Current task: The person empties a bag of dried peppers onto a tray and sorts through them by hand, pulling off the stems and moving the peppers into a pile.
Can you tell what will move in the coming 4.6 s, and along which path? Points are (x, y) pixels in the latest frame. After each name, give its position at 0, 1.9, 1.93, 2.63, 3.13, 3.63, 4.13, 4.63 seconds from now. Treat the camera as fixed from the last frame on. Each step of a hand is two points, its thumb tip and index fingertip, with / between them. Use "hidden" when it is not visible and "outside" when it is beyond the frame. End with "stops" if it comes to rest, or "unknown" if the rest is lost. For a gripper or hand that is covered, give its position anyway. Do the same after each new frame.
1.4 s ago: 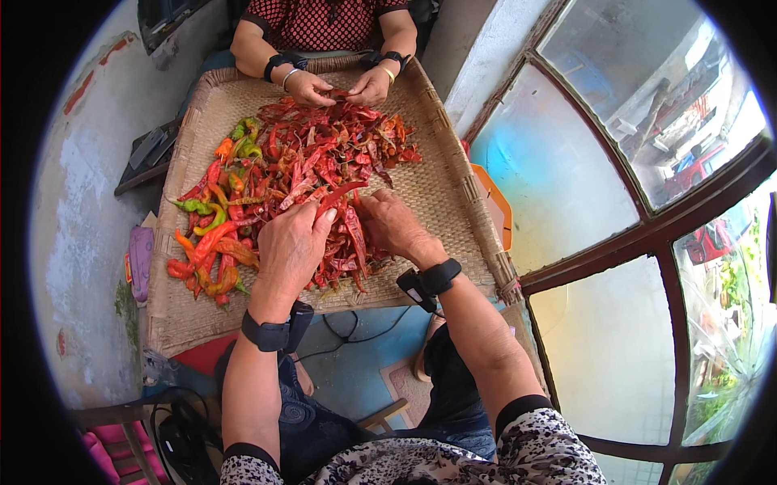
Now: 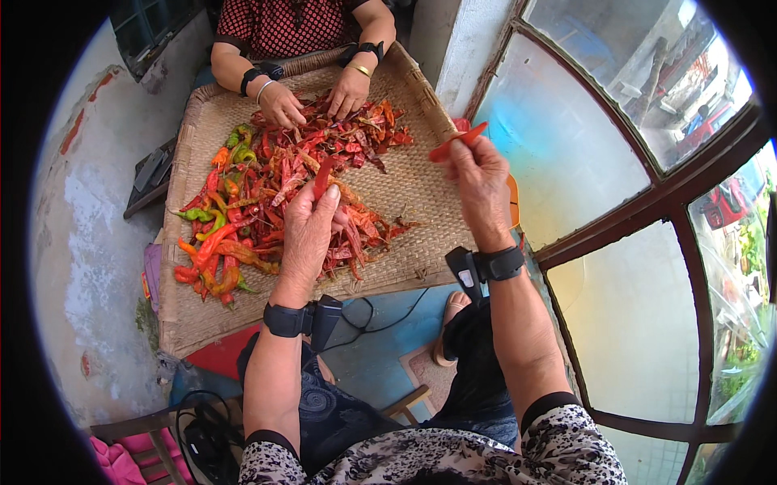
long dark red pepper: (323, 177) (400, 203) (402, 199) hidden hidden hidden hidden hidden
orange-red dried peppers: hidden hidden hidden (363, 226) (415, 156) hidden hidden hidden
slim red dried pepper: hidden hidden hidden hidden (357, 194) (363, 195) (375, 203) (372, 202)
left hand: (338, 180)/(347, 184) (397, 224)/(388, 229) (399, 227)/(389, 227) (350, 226)/(351, 201) (330, 201)/(324, 196) (340, 203)/(332, 200) (352, 208)/(345, 205) (346, 198)/(340, 194)
right hand: (458, 140)/(450, 141) (386, 204)/(385, 214) (389, 202)/(390, 214) (373, 220)/(375, 210) (418, 168)/(421, 170) (523, 155)/(521, 167) (425, 184)/(425, 171) (391, 211)/(393, 200)

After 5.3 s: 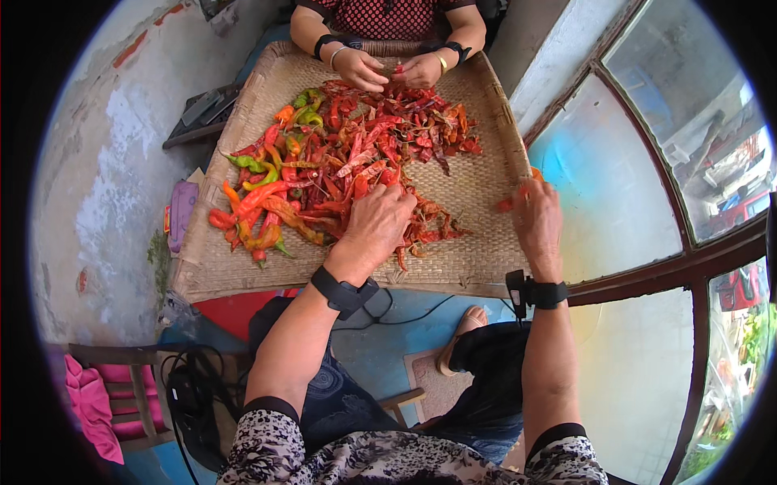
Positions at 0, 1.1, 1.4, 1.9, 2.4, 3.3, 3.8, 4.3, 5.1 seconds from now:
thin orange-red dried pepper: hidden (493, 200) (498, 186) (571, 177) (455, 173) hidden hidden hidden hidden
short red dried pepper: hidden hidden hidden hidden hidden (406, 204) (527, 175) (470, 176) hidden
orange dried pepper: hidden hidden hidden hidden hidden hidden (493, 196) (441, 207) (418, 184)
left hand: (407, 214)/(407, 201) (384, 174)/(385, 169) (383, 178)/(385, 172) (393, 172)/(396, 165) (408, 189)/(408, 178) (391, 208)/(396, 185) (386, 200)/(384, 191) (432, 216)/(428, 198) (414, 190)/(414, 178)
right hand: (519, 197)/(523, 187) (506, 195)/(512, 174) (499, 203)/(499, 181) (550, 185)/(559, 174) (476, 187)/(476, 183) (422, 215)/(420, 204) (522, 178)/(516, 184) (465, 185)/(461, 190) (456, 203)/(458, 179)

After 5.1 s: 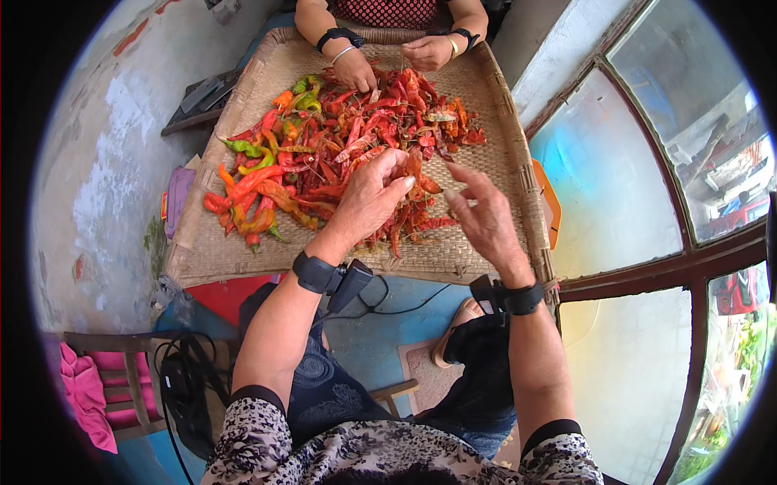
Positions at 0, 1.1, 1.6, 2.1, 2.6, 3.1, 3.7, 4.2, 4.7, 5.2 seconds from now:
orange dried pepper: (415, 170) (413, 162) (573, 166) hidden hidden hidden hidden hidden hidden hidden
long bright red pepper: hidden hidden hidden hidden (368, 158) (384, 142) (370, 127) (451, 175) hidden hidden
left hand: (411, 175)/(412, 164) (412, 160)/(413, 161) (381, 156)/(378, 137) (407, 179)/(405, 164) (373, 187)/(368, 171) (380, 166)/(377, 161) (377, 155)/(377, 160) (434, 196)/(428, 194) (367, 163)/(361, 137) (403, 197)/(412, 186)
right hand: (454, 189)/(456, 165) (423, 185)/(428, 167) (558, 168)/(560, 166) (423, 196)/(430, 178) (532, 164)/(530, 161) (452, 181)/(451, 175) (537, 153)/(533, 155) (448, 190)/(451, 190) (574, 171)/(561, 168) (446, 172)/(443, 163)

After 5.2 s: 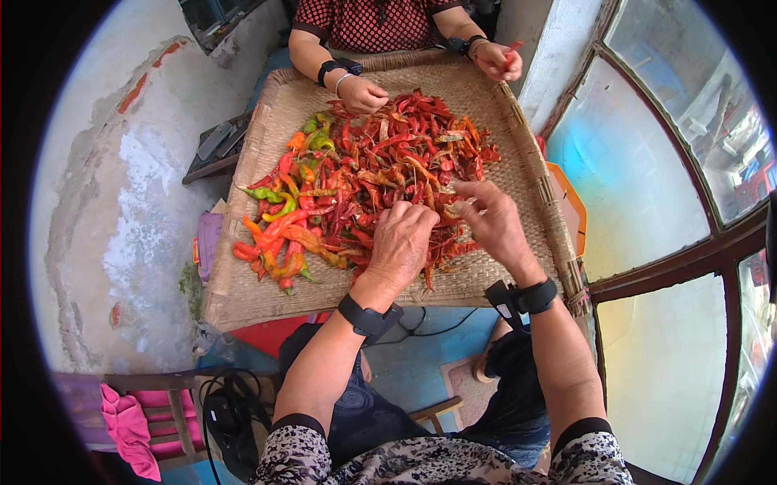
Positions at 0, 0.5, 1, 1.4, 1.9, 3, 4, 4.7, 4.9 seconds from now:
curved orange-brown pepper: hidden (436, 211) (434, 208) (495, 158) hidden hidden hidden hidden hidden
handful of red dried peppers: hidden hidden (378, 196) (388, 199) (397, 203) (387, 199) (408, 196) (410, 194) (422, 197)
left hand: (424, 227)/(431, 215) (393, 226)/(401, 213) (376, 206)/(369, 179) (383, 207)/(378, 186) (393, 209)/(389, 189) (389, 202)/(384, 184) (394, 196)/(397, 187) (405, 193)/(407, 182) (411, 201)/(413, 189)
right hand: (462, 198)/(458, 188) (448, 218)/(449, 208) (449, 210)/(448, 201) (523, 175)/(522, 174) (467, 202)/(472, 193) (547, 172)/(546, 170) (417, 217)/(417, 213) (549, 189)/(553, 169) (445, 226)/(450, 199)

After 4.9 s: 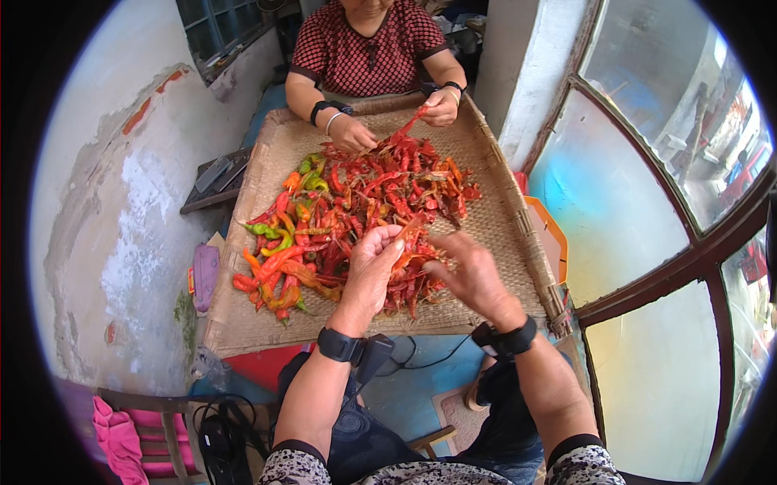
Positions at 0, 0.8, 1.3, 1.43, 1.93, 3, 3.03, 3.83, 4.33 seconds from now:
handful of red dried peppers: (409, 235) (392, 232) (408, 238) (401, 236) hidden hidden hidden hidden hidden
wrinkled red dried pepper: hidden hidden hidden hidden hidden hidden hidden (444, 221) (484, 207)
left hand: (399, 239)/(401, 228) (391, 240)/(388, 225) (404, 248)/(403, 242) (400, 244)/(399, 241) (407, 252)/(412, 245) (388, 275)/(391, 263) (387, 274)/(390, 263) (379, 243)/(379, 235) (385, 228)/(384, 221)
right hand: (431, 261)/(434, 237) (530, 227)/(534, 209) (412, 243)/(411, 246) (435, 229)/(431, 233) (505, 227)/(512, 212) (422, 249)/(423, 242) (419, 255)/(419, 245) (446, 239)/(449, 231) (486, 216)/(481, 224)

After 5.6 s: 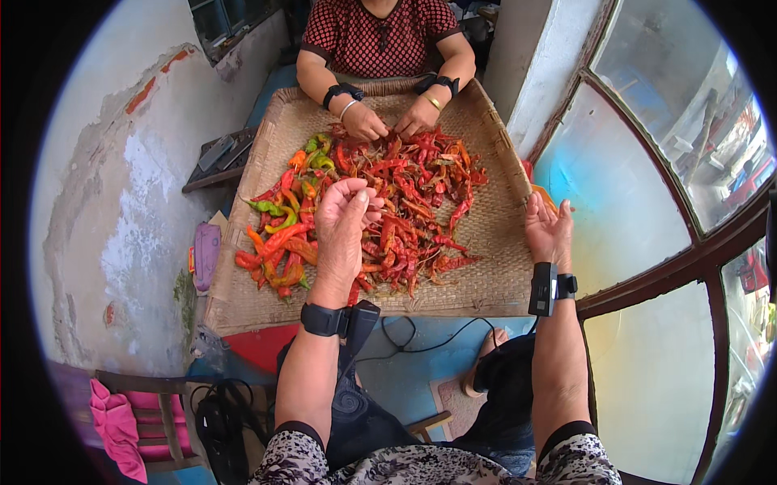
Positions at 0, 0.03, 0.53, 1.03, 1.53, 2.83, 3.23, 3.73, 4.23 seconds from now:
flat orange-red dried pepper: hidden hidden hidden hidden hidden hidden hidden (393, 205) (413, 206)
left hand: (364, 192)/(365, 184) (364, 190)/(365, 182) (398, 208)/(400, 198) (396, 231)/(392, 227) (410, 222)/(408, 224) (402, 265)/(401, 236) (388, 228)/(387, 219) (392, 217)/(383, 199) (396, 215)/(396, 207)
right hand: (556, 187)/(536, 184) (556, 189)/(535, 186) (406, 239)/(408, 223) (466, 203)/(462, 206) (471, 207)/(461, 208) (446, 251)/(443, 240) (475, 214)/(478, 213) (479, 220)/(484, 200) (430, 215)/(422, 216)

